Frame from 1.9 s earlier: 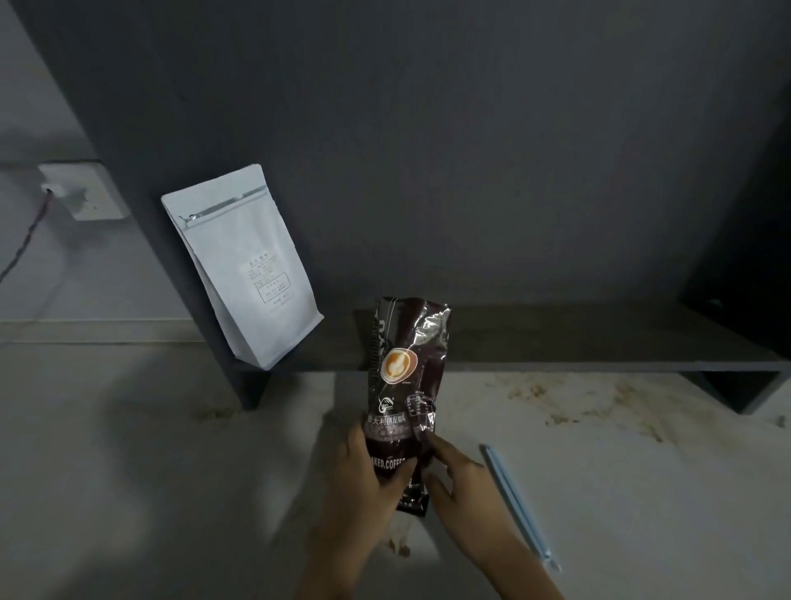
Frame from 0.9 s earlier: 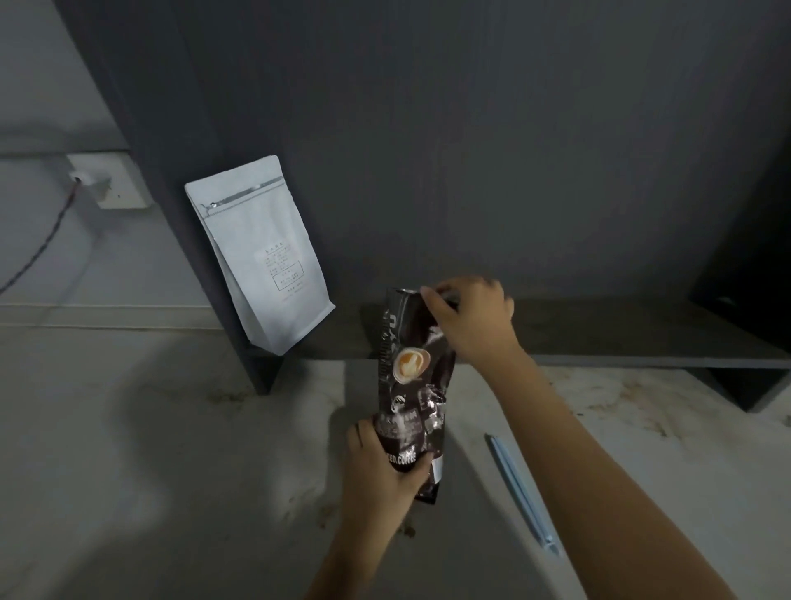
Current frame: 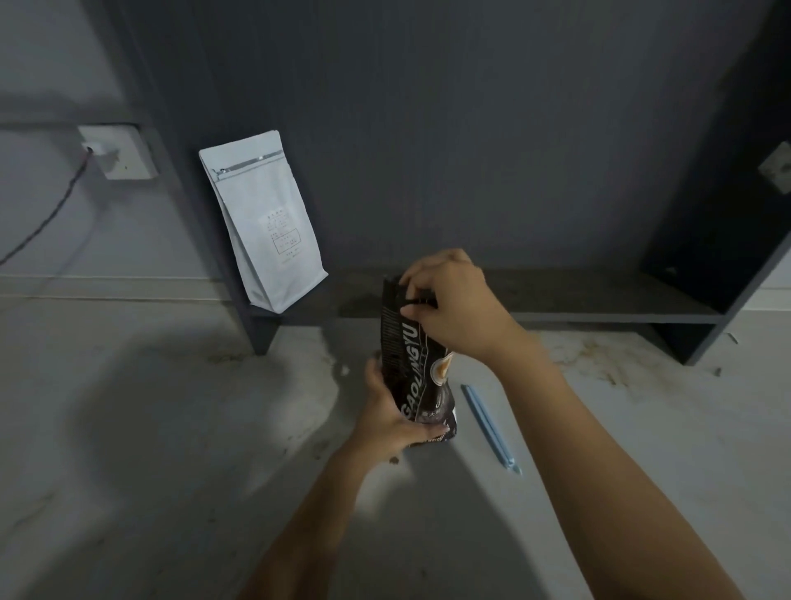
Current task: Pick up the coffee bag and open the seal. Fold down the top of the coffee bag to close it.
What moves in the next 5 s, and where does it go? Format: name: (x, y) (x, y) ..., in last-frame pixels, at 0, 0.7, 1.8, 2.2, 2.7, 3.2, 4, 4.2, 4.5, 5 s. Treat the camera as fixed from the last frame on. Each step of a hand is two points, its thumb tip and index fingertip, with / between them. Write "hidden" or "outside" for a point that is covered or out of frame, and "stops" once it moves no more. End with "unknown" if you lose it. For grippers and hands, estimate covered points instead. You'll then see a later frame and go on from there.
dark brown coffee bag: (417, 369) (423, 374) (422, 367) (421, 368) (426, 392) (426, 415) (426, 411) (425, 418) (425, 430) (428, 430)
left hand: (443, 427)/(393, 357) (435, 438)/(409, 383) (436, 439)/(411, 391) (437, 439)/(411, 387) (425, 391)/(412, 366) (417, 362)/(418, 354) (404, 345)/(415, 318) (396, 355)/(415, 340) (391, 345)/(409, 364) (411, 405)/(406, 348)
right hand: (404, 308)/(407, 309) (450, 316)/(452, 299) (443, 439)/(450, 420) (444, 438)/(460, 428) (426, 396)/(432, 366) (439, 362)/(440, 355) (473, 336)/(462, 323) (482, 336)/(460, 338) (474, 349)/(474, 370) (459, 395)/(460, 349)

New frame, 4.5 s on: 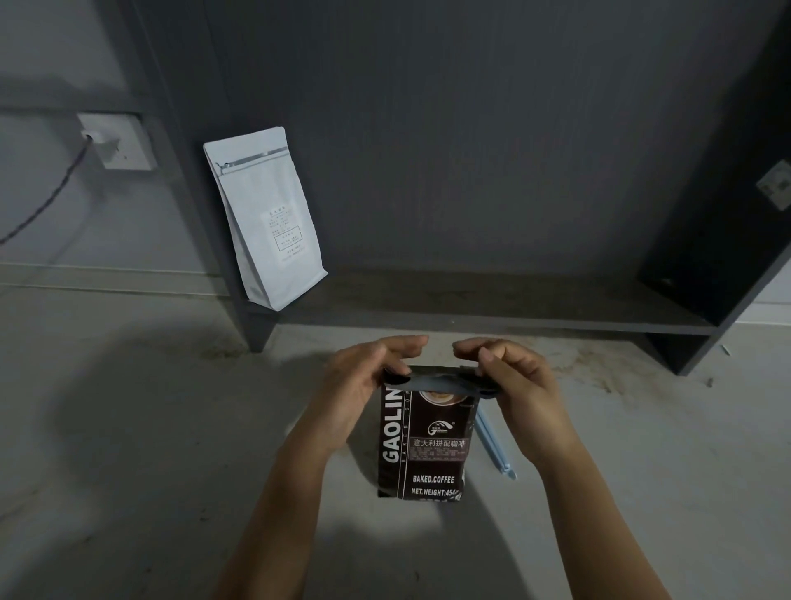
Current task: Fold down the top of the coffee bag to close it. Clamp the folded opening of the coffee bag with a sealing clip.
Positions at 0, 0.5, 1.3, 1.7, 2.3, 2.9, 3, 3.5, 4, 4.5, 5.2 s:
dark brown coffee bag: (428, 433) (428, 433) (427, 438) (427, 446) (428, 446) (426, 453) (425, 454) (427, 449) (427, 446) (427, 440) (429, 434)
light blue sealing clip: (489, 438) (489, 438) (489, 438) (489, 438) (489, 438) (489, 438) (489, 438) (489, 438) (489, 438) (519, 391) (553, 337)
left hand: (396, 347)/(413, 366) (412, 407)/(408, 350) (414, 375)/(417, 386) (405, 387)/(401, 395) (418, 382)/(418, 386) (420, 385)/(420, 394) (412, 388)/(410, 400) (417, 380)/(411, 388) (435, 417)/(423, 380) (430, 409)/(422, 392) (418, 393)/(404, 351)
right hand: (478, 354)/(477, 374) (459, 399)/(461, 353) (443, 409)/(447, 394) (458, 359)/(458, 384) (478, 366)/(478, 410) (430, 391)/(433, 397) (426, 391)/(429, 397) (455, 386)/(450, 384) (472, 389)/(471, 397) (482, 423)/(496, 419) (539, 354)/(527, 351)

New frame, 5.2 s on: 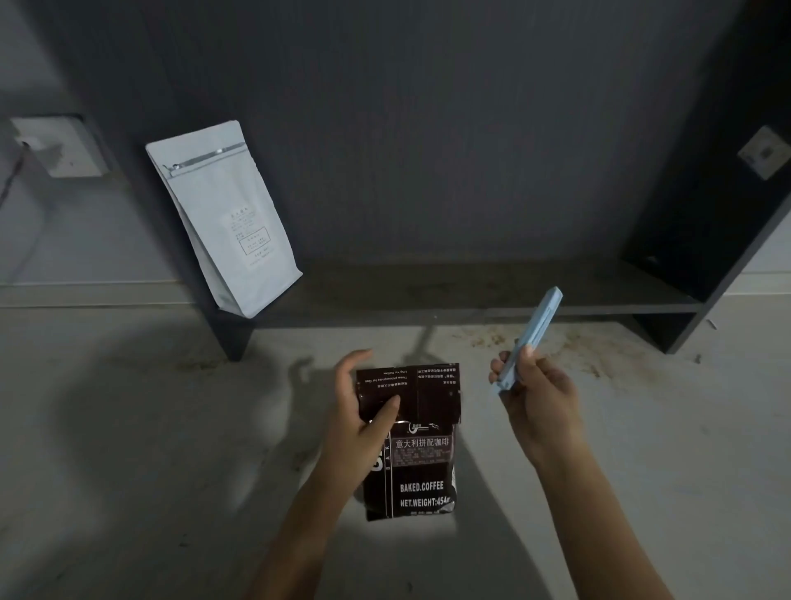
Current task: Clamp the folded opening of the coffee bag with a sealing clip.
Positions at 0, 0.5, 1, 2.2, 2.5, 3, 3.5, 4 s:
dark brown coffee bag: (410, 442) (410, 454) (409, 453) (407, 450) (409, 453) (419, 459) (424, 460) (425, 462)
light blue sealing clip: (529, 339) (459, 376) (451, 388) (434, 386) (458, 341) (461, 371) (441, 409) (421, 406)
left hand: (398, 399)/(380, 356) (382, 390)/(407, 416) (382, 386)/(394, 409) (366, 385)/(386, 414) (379, 385)/(389, 424) (415, 421)/(366, 394) (426, 431)/(369, 371) (436, 434)/(389, 382)
right hand: (522, 348)/(508, 347) (434, 392)/(430, 379) (425, 410)/(415, 390) (448, 385)/(462, 391) (502, 354)/(491, 357) (499, 378)/(490, 387) (474, 392)/(485, 385) (462, 400)/(478, 393)

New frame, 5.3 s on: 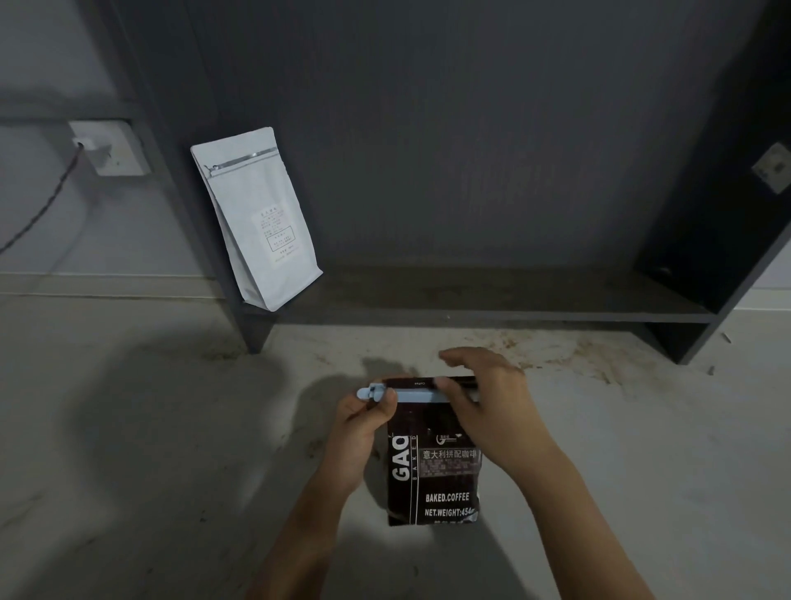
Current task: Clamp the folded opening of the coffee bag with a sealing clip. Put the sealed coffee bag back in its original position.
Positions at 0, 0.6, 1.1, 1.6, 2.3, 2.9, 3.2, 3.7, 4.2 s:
dark brown coffee bag: (434, 454) (430, 456) (430, 457) (431, 456) (433, 450) (419, 416) (415, 403) (355, 287) (317, 240)
light blue sealing clip: (428, 395) (421, 395) (421, 395) (422, 395) (427, 388) (416, 372) (410, 355) (340, 245) (299, 205)
left hand: (396, 394)/(412, 393) (398, 394)/(397, 382) (391, 395)/(399, 386) (387, 393)/(393, 383) (397, 400)/(393, 368) (397, 406)/(396, 381) (393, 438)/(379, 382) (348, 323)/(321, 286) (327, 265)/(297, 245)
right hand: (438, 373)/(438, 348) (413, 386)/(424, 373) (413, 388)/(425, 376) (413, 388)/(424, 377) (455, 411)/(468, 373) (448, 396)/(447, 375) (418, 454)/(441, 411) (378, 327)/(386, 295) (331, 282)/(351, 239)

